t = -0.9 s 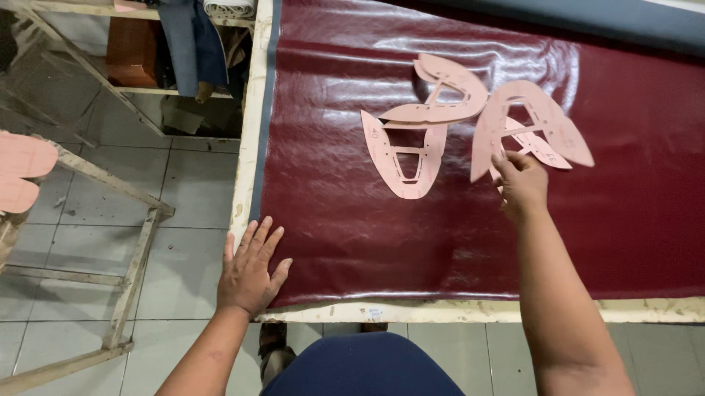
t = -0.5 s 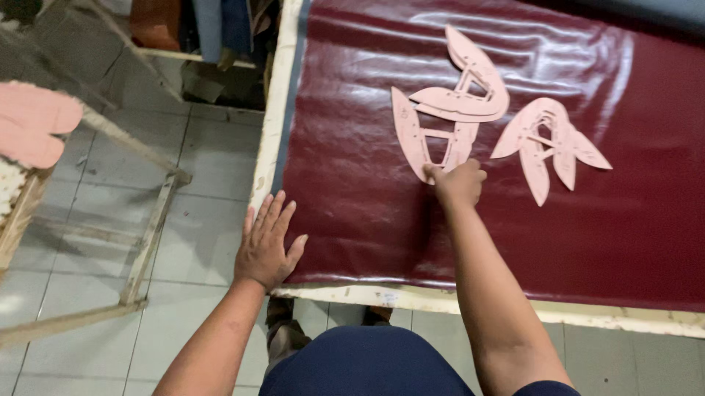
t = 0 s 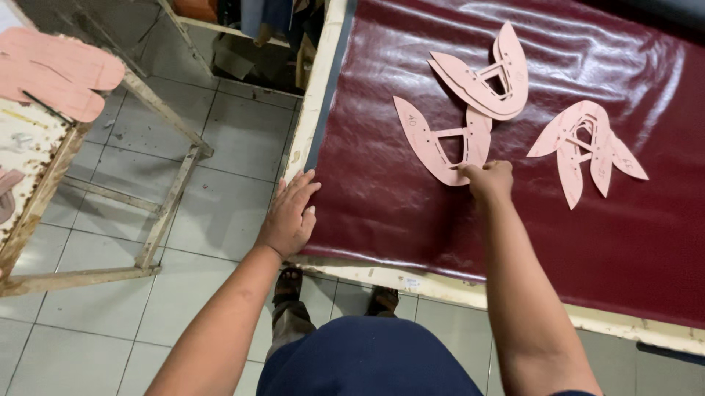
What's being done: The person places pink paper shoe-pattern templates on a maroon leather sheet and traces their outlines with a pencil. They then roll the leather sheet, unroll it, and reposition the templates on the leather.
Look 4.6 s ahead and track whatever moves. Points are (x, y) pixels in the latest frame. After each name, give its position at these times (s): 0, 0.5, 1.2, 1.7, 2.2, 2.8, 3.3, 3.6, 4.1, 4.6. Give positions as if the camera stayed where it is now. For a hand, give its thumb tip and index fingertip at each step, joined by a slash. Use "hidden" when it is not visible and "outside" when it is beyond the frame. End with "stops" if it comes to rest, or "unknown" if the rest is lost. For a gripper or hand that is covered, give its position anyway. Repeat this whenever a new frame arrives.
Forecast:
pink paper shoe template marked 40: (446, 136) (414, 205) (369, 207) (366, 205) (366, 205) (367, 208) stops
left hand: (310, 210)/(316, 185) (303, 232)/(306, 205) (306, 241)/(307, 229) (304, 244)/(308, 233) (295, 243)/(305, 231) (305, 247)/(302, 229) (301, 246)/(300, 228) (310, 242)/(309, 225) (389, 254)/(395, 219) (389, 255)/(393, 221)
right hand: (459, 166)/(483, 164) (439, 174)/(436, 159) (413, 253)/(418, 229) (410, 250)/(414, 230) (410, 250)/(414, 231) (411, 252)/(416, 232) (411, 251)/(414, 232) (409, 253)/(413, 232) (408, 254)/(413, 235) (553, 194)/(583, 201)

